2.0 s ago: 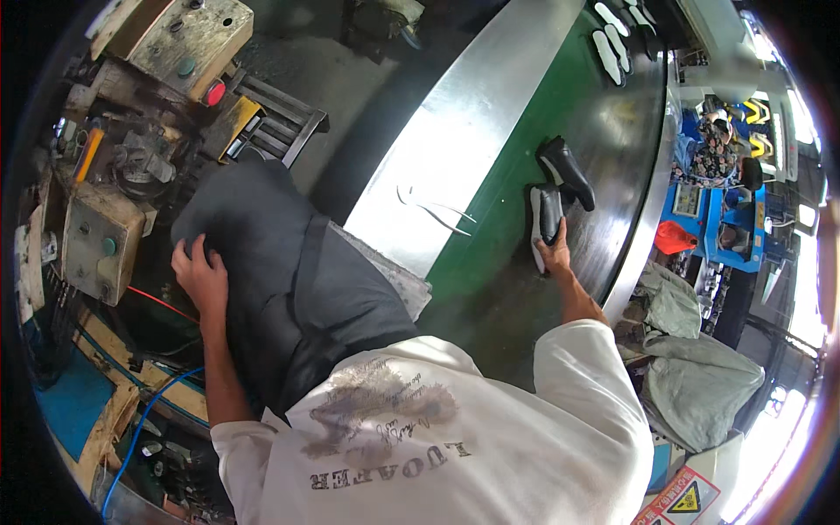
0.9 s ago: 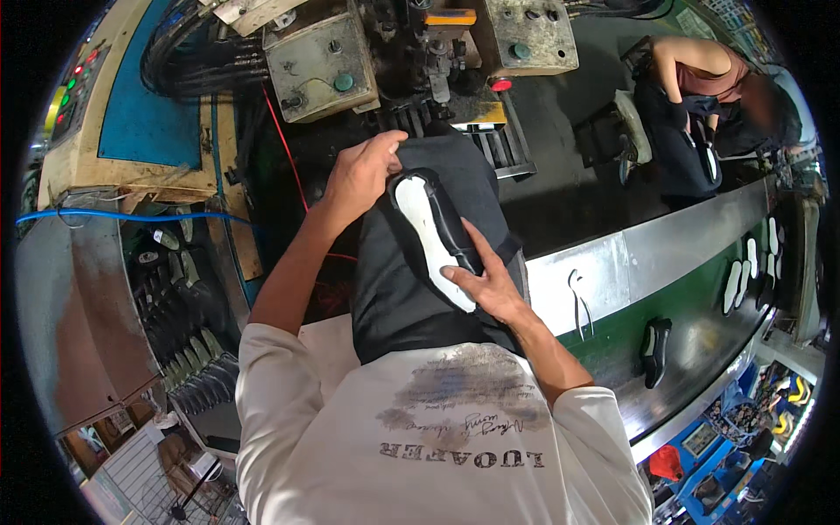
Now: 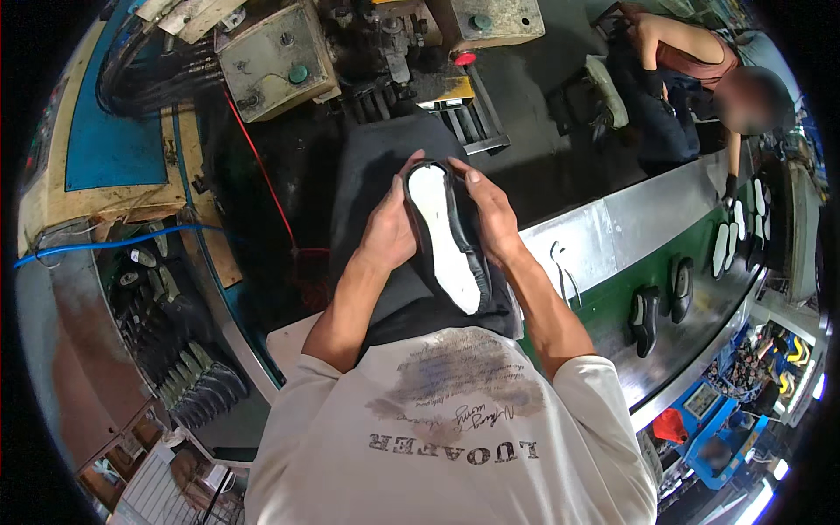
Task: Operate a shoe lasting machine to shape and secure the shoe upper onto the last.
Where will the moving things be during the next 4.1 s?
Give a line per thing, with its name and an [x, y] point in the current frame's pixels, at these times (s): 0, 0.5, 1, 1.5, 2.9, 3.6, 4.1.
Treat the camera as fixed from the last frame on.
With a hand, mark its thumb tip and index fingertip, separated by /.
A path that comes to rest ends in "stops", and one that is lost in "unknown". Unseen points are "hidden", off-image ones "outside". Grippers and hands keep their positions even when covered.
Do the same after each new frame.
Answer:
black leather shoe on a last with white insole: [445, 238] [451, 241] [394, 234] [366, 205] outside outside outside
left hand: [388, 171]/[426, 157] [439, 198]/[430, 159] [399, 266]/[378, 182] [346, 211]/[341, 171] [389, 162]/[386, 146] [379, 166]/[375, 149] [386, 166]/[383, 150]
right hand: [469, 174]/[447, 167] [453, 207]/[461, 180] [428, 267]/[430, 201] [404, 251]/[394, 179] outside outside outside

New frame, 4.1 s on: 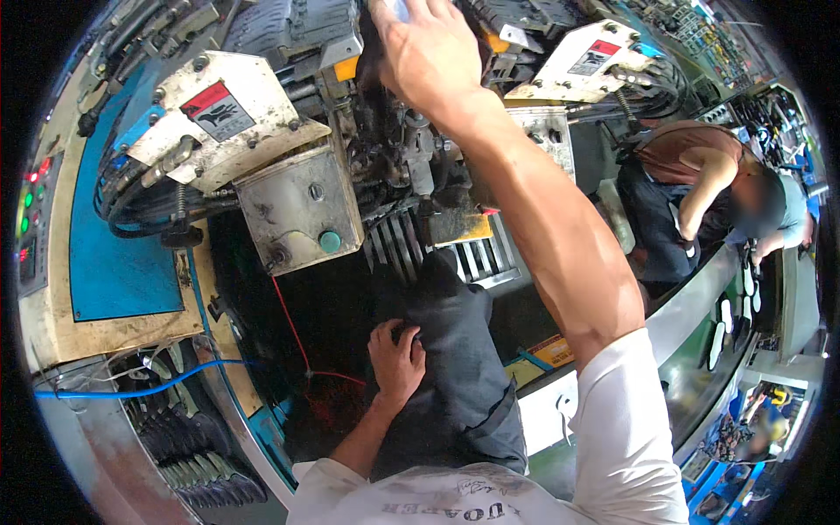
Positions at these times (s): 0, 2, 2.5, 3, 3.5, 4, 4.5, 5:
black leather shoe on a last with white insole: [391, 18] [449, 129] stops
black leather shoe on a last with white insole: hidden [560, 411] [462, 427] [464, 434] [439, 445] [425, 423] [400, 390] [488, 353]
left hand: [417, 343]/[415, 328] [549, 345]/[560, 337] [445, 382]/[441, 347] [455, 400]/[444, 360] [443, 472]/[423, 415] [400, 417]/[386, 373] [358, 344]/[356, 331] [377, 212]/[361, 191]
right hand: [392, 25]/outside [535, 451]/[570, 412] [456, 442]/[480, 391] [467, 430]/[473, 391] [452, 431]/[459, 402] [444, 427]/[442, 381] [442, 425]/[406, 419] [483, 407]/[482, 378]

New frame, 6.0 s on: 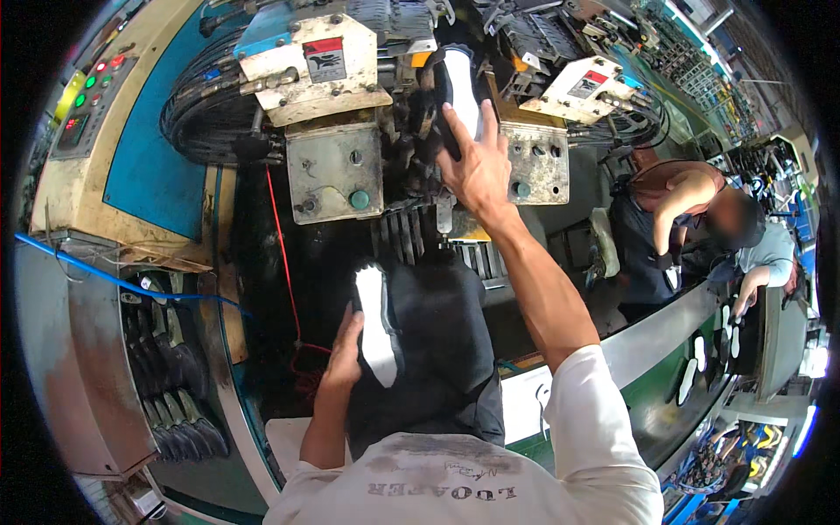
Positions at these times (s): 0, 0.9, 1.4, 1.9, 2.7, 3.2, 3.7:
black leather shoe on a last with white insole: [377, 324] [394, 323] [397, 314] [372, 331] [235, 492] [212, 484] hidden
black leather shoe on a last with white insole: [458, 94] [459, 56] [462, 19] [471, 46] stops
left hand: [357, 311]/[371, 300] [383, 317]/[369, 300] [385, 315]/[373, 298] [371, 317]/[370, 306] [260, 491]/[232, 486] [234, 496]/[215, 475] [251, 464]/[232, 458]
right hand: [449, 157]/[450, 110] [450, 100]/[451, 62] [454, 50]/[450, 27] [444, 129]/[440, 95] [442, 279]/[437, 261] [456, 277]/[449, 262] [445, 313]/[438, 298]

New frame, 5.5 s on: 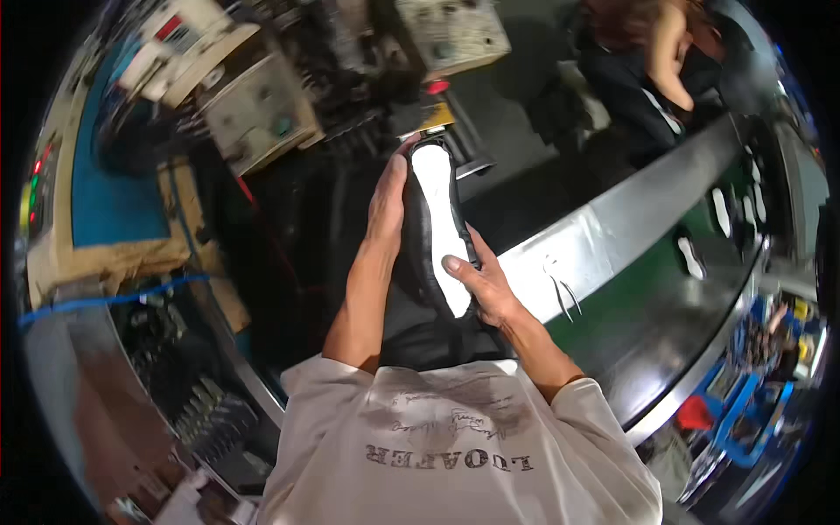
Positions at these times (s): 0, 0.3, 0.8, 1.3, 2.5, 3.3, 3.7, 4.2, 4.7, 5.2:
black leather shoe on a last with white insole: outside outside outside outside outside outside outside [272, 75] [330, 221] [333, 203]
black leather shoe on a last with white insole: [438, 228] [394, 244] [385, 269] [383, 287] [388, 256] [347, 230] [426, 144] outside outside outside
left hand: [399, 151]/[424, 143] [357, 208]/[354, 177] [345, 221]/[346, 212] [337, 251]/[336, 241] [387, 280]/[365, 231] [303, 206]/[306, 203] [284, 62]/[281, 63] [265, 86]/[298, 74] [329, 224]/[325, 213] [338, 219]/[326, 209]
right hand: [444, 262]/[454, 225] [410, 285]/[422, 224] [410, 305]/[405, 242] [410, 316]/[400, 257] [427, 269]/[409, 228] [396, 277]/[356, 267] [438, 215]/[421, 171] [350, 29]/outside [330, 29]/outside outside

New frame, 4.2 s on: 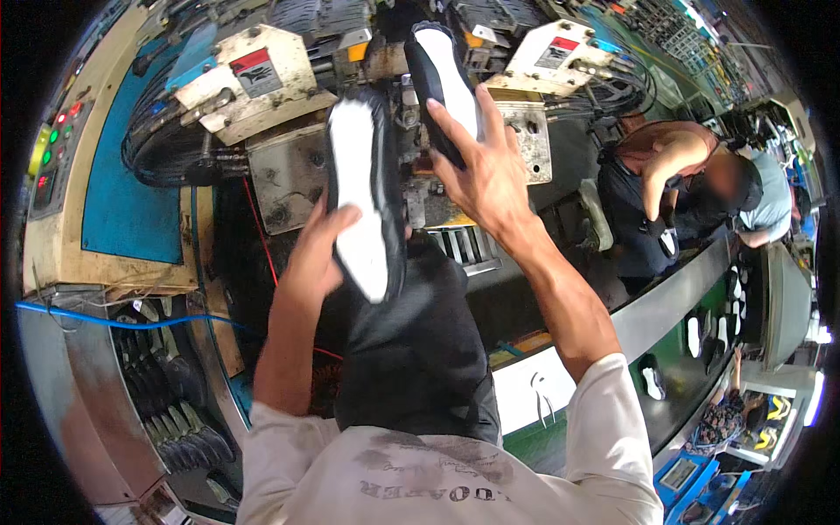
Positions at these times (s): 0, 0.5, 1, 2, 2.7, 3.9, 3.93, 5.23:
black leather shoe on a last with white insole: [362, 197] [371, 327] [376, 320] [364, 347] [234, 482] hidden hidden hidden
black leather shoe on a last with white insole: [445, 89] [413, 88] [405, 37] hidden hidden hidden hidden hidden
black leather shoe on a last with white insole: [651, 379] [651, 379] [651, 379] [651, 379] hidden hidden hidden [628, 376]
left hand: [347, 195]/[374, 183] [360, 321]/[352, 303] [369, 320]/[355, 300] [368, 346]/[348, 313] [257, 474]/[233, 479] [253, 495]/[236, 484] [260, 497]/[243, 487] [245, 371]/[245, 374]
right hand: [441, 161]/[431, 109] [417, 145]/[409, 105] [398, 59]/[399, 30] [339, 271]/[343, 256] [386, 289]/[387, 281] [406, 298]/[404, 291] [397, 303]/[395, 295] [631, 390]/[646, 366]

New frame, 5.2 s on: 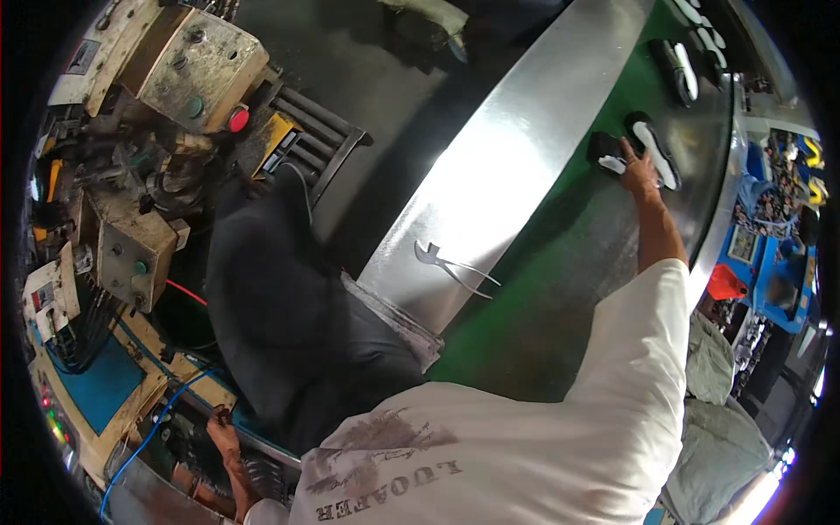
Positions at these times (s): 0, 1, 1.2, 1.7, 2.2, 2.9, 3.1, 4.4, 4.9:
black leather shoe on a last with white insole: hidden [54, 246] [54, 246] [54, 246] [54, 246] [54, 246] [54, 246] [108, 357] [127, 367]
black leather shoe on a last with white insole: [610, 155] [420, 269] [235, 377] [212, 398] [193, 413] [163, 433] [156, 422] [39, 247] [49, 237]
left hand: [218, 408]/[222, 409] [271, 256]/[281, 217] [206, 319]/[210, 267] [215, 349]/[194, 317] [189, 434]/[161, 369] [192, 357]/[189, 334] [194, 338]/[202, 320] [128, 357]/[125, 310] [138, 371]/[147, 321]
right hand: [621, 174]/[623, 134] [425, 281]/[443, 245] [295, 359]/[309, 288] [248, 344]/[266, 312] [273, 377]/[219, 347] [239, 369]/[205, 325] [256, 374]/[212, 367] [93, 220]/[64, 219] [96, 213]/[67, 218]

